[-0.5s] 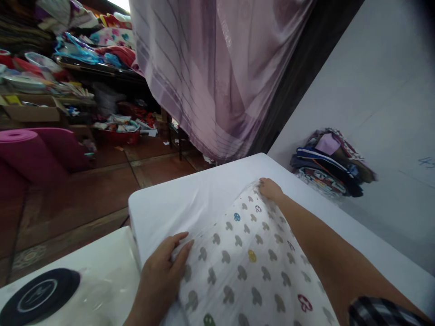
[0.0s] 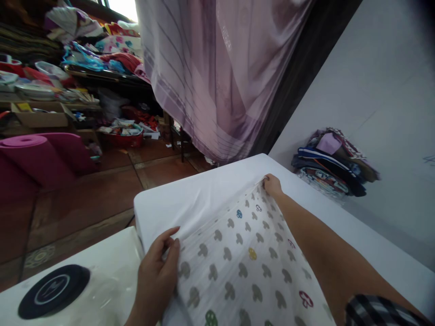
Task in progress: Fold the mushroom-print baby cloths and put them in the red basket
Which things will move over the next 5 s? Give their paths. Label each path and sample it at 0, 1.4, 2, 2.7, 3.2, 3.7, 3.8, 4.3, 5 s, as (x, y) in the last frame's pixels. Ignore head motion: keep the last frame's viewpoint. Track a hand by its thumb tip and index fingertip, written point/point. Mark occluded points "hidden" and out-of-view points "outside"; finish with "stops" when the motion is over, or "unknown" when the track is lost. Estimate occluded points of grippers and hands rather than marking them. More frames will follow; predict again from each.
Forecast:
white mushroom-print baby cloth: (262, 279) (280, 325) (265, 305) (265, 297) (260, 291) (255, 288) (255, 287) (255, 285) (256, 282)
left hand: (179, 242)/(177, 232) (229, 221)/(226, 222) (213, 200)/(211, 206) (217, 206)/(216, 209) (230, 200)/(229, 198) (234, 184)/(232, 187) (234, 184)/(233, 188) (247, 193)/(241, 191) (246, 179)/(245, 183)
right hand: (266, 181)/(262, 180) (285, 201)/(283, 197) (270, 187)/(266, 185) (265, 188)/(261, 183) (266, 187)/(262, 186) (266, 188)/(261, 186) (266, 186)/(261, 185) (264, 186)/(259, 182) (265, 182)/(261, 181)

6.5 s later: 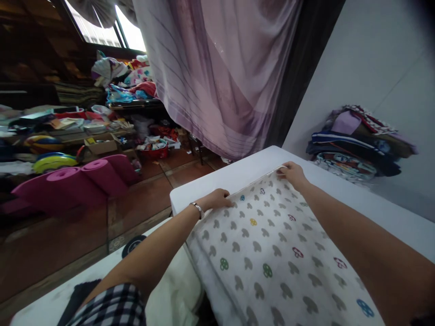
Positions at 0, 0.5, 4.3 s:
left hand: (232, 205)/(230, 203) (221, 218)/(218, 215) unknown

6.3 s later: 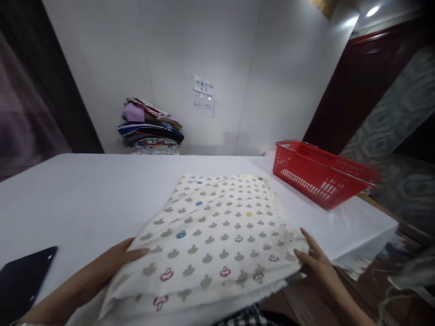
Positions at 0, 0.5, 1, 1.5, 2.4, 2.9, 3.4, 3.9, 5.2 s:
white mushroom-print baby cloth: (217, 226) (227, 188) (208, 130) (188, 213) (187, 213) (191, 210) (192, 210) (203, 206) (199, 210)
right hand: (295, 249)/(301, 231) (272, 162)/(273, 159) (270, 123)/(274, 116) (255, 219)/(255, 213) (269, 218)/(276, 212) (269, 218)/(278, 209) (269, 218)/(278, 211) (270, 219)/(268, 214) (274, 221)/(273, 214)

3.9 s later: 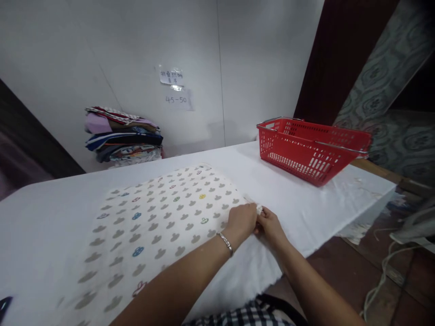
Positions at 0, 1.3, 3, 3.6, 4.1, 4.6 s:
white mushroom-print baby cloth: (173, 217) (171, 222) (133, 113) (162, 202) (173, 219) (163, 236)
left hand: (253, 211)/(252, 210) (101, 325)/(126, 283) outside (55, 294)/(71, 278) unknown
right hand: (252, 215)/(251, 208) (258, 216)/(260, 206) (220, 73)/(220, 65) (242, 200)/(242, 199) (262, 224)/(262, 221) unknown

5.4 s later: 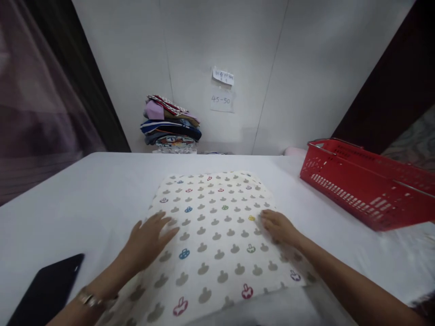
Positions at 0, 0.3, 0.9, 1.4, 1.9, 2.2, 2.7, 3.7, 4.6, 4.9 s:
white mushroom-print baby cloth: (216, 231) (220, 229) (219, 225) (221, 226) (221, 225) (221, 221) (221, 225) (222, 227) (217, 221) (215, 223)
left hand: (174, 231)/(173, 222) (210, 196)/(205, 188) (212, 198)/(207, 189) (212, 197)/(207, 189) (212, 197)/(207, 189) (212, 197)/(207, 189) (212, 197)/(207, 189) (212, 197)/(207, 189) (212, 197)/(207, 189) (223, 192)/(222, 200)
right hand: (263, 219)/(259, 213) (258, 180)/(257, 179) (245, 191)/(243, 194) (255, 176)/(254, 179) (255, 174)/(253, 175) (245, 194)/(239, 190) (257, 177)/(253, 177) (256, 179)/(254, 178) (240, 200)/(236, 197) (239, 196)/(237, 193)

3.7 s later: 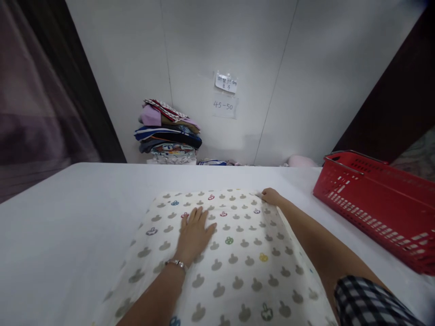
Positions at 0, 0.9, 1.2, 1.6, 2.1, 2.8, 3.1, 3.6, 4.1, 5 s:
white mushroom-print baby cloth: (224, 258) (220, 263) (218, 267) (221, 271) (219, 275) (218, 282) (212, 289) (211, 291) stops
left hand: (213, 224)/(207, 212) (212, 223)/(207, 211) (227, 223)/(226, 229) (240, 237)/(242, 234) (240, 239)/(242, 233) (239, 240)/(241, 231) (235, 249)/(243, 237) (238, 253)/(244, 238) (239, 248)/(244, 239) (238, 255)/(245, 240)
right hand: (264, 197)/(262, 196) (249, 231)/(243, 226) (248, 229)/(245, 222) (266, 206)/(263, 207) (256, 226)/(252, 224) (248, 213)/(247, 214) (236, 241)/(236, 247) (241, 251)/(236, 243) stops

